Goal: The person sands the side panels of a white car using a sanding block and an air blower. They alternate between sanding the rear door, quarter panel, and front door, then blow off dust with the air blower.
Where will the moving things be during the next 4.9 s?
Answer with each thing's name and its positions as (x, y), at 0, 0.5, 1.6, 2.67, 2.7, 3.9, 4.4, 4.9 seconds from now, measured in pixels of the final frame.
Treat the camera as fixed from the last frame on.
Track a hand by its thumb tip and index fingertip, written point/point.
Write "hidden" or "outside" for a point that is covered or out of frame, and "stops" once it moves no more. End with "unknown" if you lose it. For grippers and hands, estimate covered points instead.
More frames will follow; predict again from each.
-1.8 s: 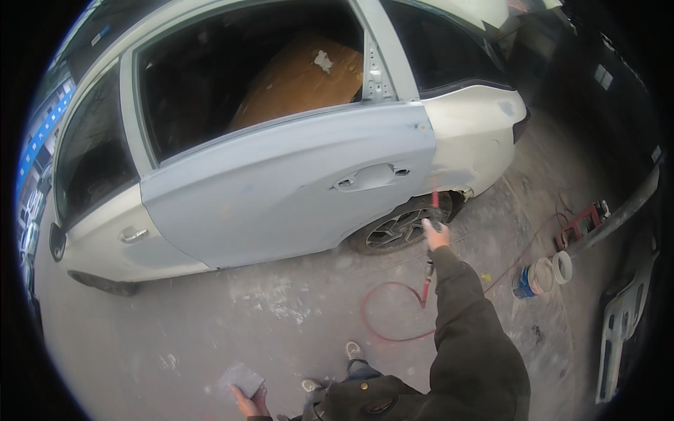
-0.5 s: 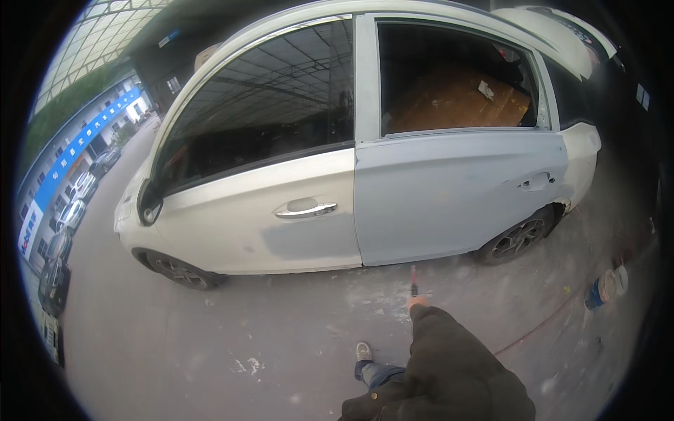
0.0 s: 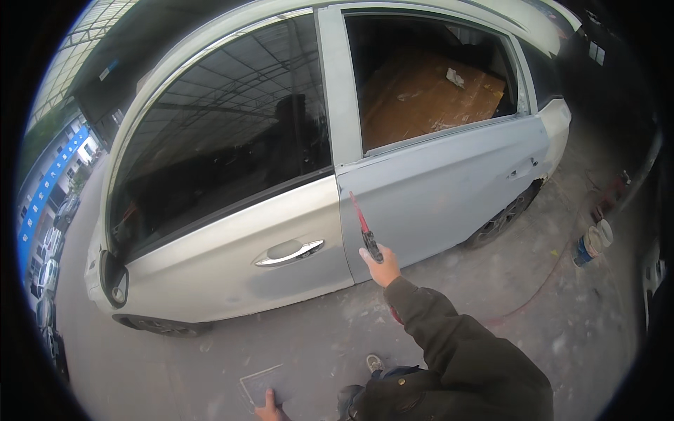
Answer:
air blow gun with red nozzle and hose: (371, 243) (370, 313) (314, 320) (311, 354) (309, 355) (269, 351) stops
gray and yellow sanding block: (264, 385) (265, 360) (306, 353) (341, 393) (340, 391) (342, 223) (348, 224) (348, 235)
left hand: (268, 390)/(263, 385) (262, 360)/(251, 352) (299, 354)/(303, 347) (332, 391)/(337, 384) (332, 390)/(337, 384) (294, 374)/(295, 376) stops
right hand: (359, 254)/(367, 260) (364, 318)/(371, 319) (305, 321)/(308, 321) (324, 348)/(321, 344) (328, 350)/(324, 345) (326, 228)/(345, 210) (336, 232)/(344, 211) (334, 243)/(342, 221)

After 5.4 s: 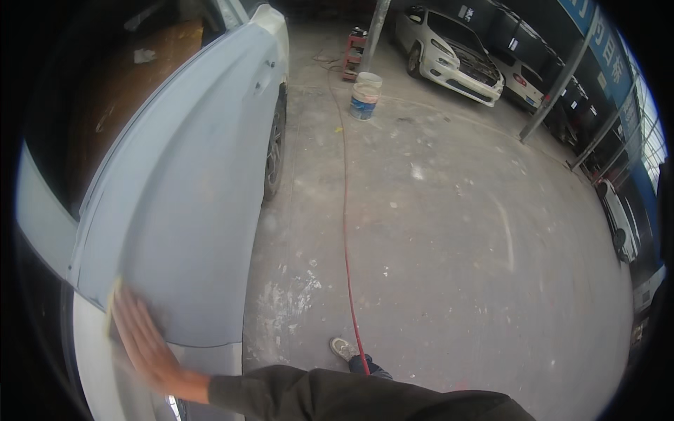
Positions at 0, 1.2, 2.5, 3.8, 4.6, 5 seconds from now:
air blow gun with red nozzle and hose: hidden hidden outside (229, 311) (241, 190) (302, 75)
gray and yellow sanding block: (124, 316) (177, 186) outside outside hidden hidden
left hand: outside outside outside outside (417, 415)/(412, 413) (399, 385)/(392, 390)
right hand: (115, 335)/(119, 285) (146, 215)/(166, 171) outside (234, 344)/(242, 328) (237, 206)/(252, 210) (295, 80)/(303, 85)

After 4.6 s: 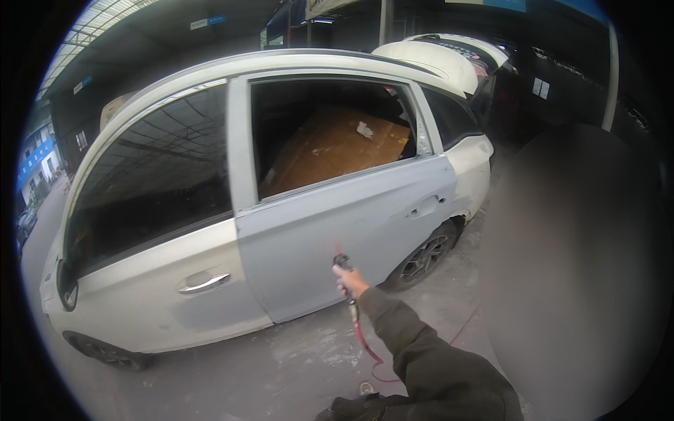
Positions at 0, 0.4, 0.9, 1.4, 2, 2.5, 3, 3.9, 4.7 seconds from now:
air blow gun with red nozzle and hose: (342, 264) (455, 226) (344, 332) (285, 353) (288, 345) (223, 371) (178, 384) (210, 377) hidden
gray and yellow sanding block: hidden hidden (280, 416) outside outside (192, 415) outside (232, 392) (223, 296)
left hand: outside (276, 411)/(272, 411) outside outside outside (187, 414)/(195, 414) outside/(199, 417) (231, 393)/(233, 390) (217, 391)/(210, 385)
right hand: (333, 268)/(339, 277) (448, 226)/(451, 234) (343, 337)/(349, 339) (283, 362)/(292, 365) (284, 352)/(293, 357) (218, 377)/(226, 385) (174, 385)/(179, 395) (234, 390)/(232, 387) (226, 299)/(216, 289)

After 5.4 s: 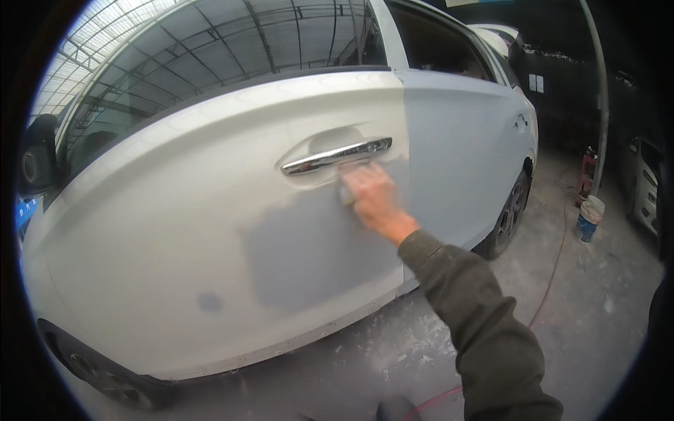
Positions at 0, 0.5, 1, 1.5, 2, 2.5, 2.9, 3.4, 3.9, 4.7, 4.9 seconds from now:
gray and yellow sanding block: (357, 183) (342, 191) (349, 190) (347, 188) (367, 180) (333, 201) (360, 184) (359, 183) (394, 185) (343, 190) (341, 185)
right hand: (358, 189)/(344, 172) (354, 192)/(338, 172) (364, 191)/(344, 172) (356, 192)/(339, 175) (364, 185)/(351, 170) (333, 205)/(321, 188) (355, 194)/(344, 175) (363, 188)/(352, 170) (401, 188)/(386, 169) (356, 184)/(341, 175) (354, 182)/(340, 175)

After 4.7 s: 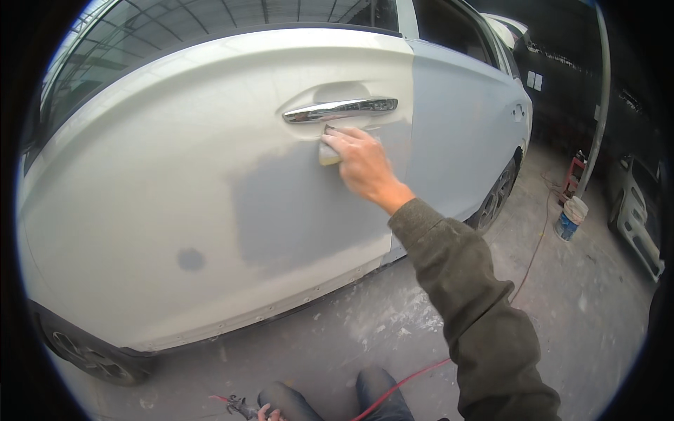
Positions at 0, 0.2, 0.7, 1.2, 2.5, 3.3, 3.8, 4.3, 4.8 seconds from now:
gray and yellow sanding block: (339, 146) (337, 141) (336, 145) (338, 151) (332, 152) (391, 148) (398, 140) (381, 142) (368, 143)
right hand: (354, 140)/(338, 131) (352, 139)/(337, 130) (340, 150)/(328, 138) (339, 151)/(328, 135) (342, 153)/(325, 135) (394, 152)/(383, 133) (400, 146)/(386, 127) (386, 143)/(370, 127) (380, 147)/(358, 130)

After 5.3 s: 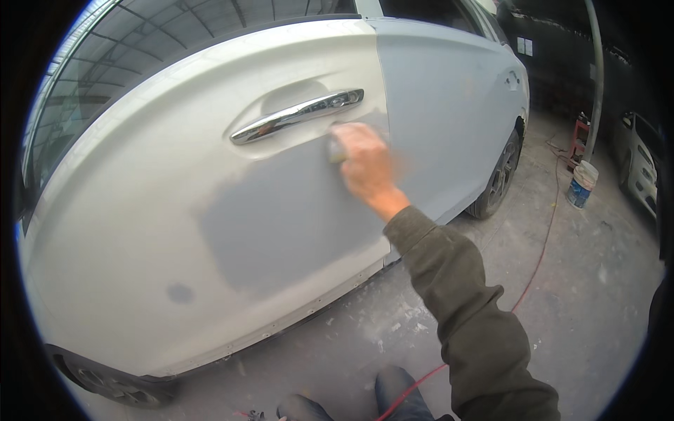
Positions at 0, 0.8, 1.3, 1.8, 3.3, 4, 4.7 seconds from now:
gray and yellow sanding block: (345, 144) (371, 158) (382, 131) (395, 121) (336, 147) (332, 128) (331, 143)
right hand: (347, 149)/(327, 131) (351, 178)/(357, 142) (363, 152)/(369, 118) (377, 139)/(387, 108) (335, 155)/(329, 134) (328, 153)/(322, 130) (333, 154)/(330, 137)

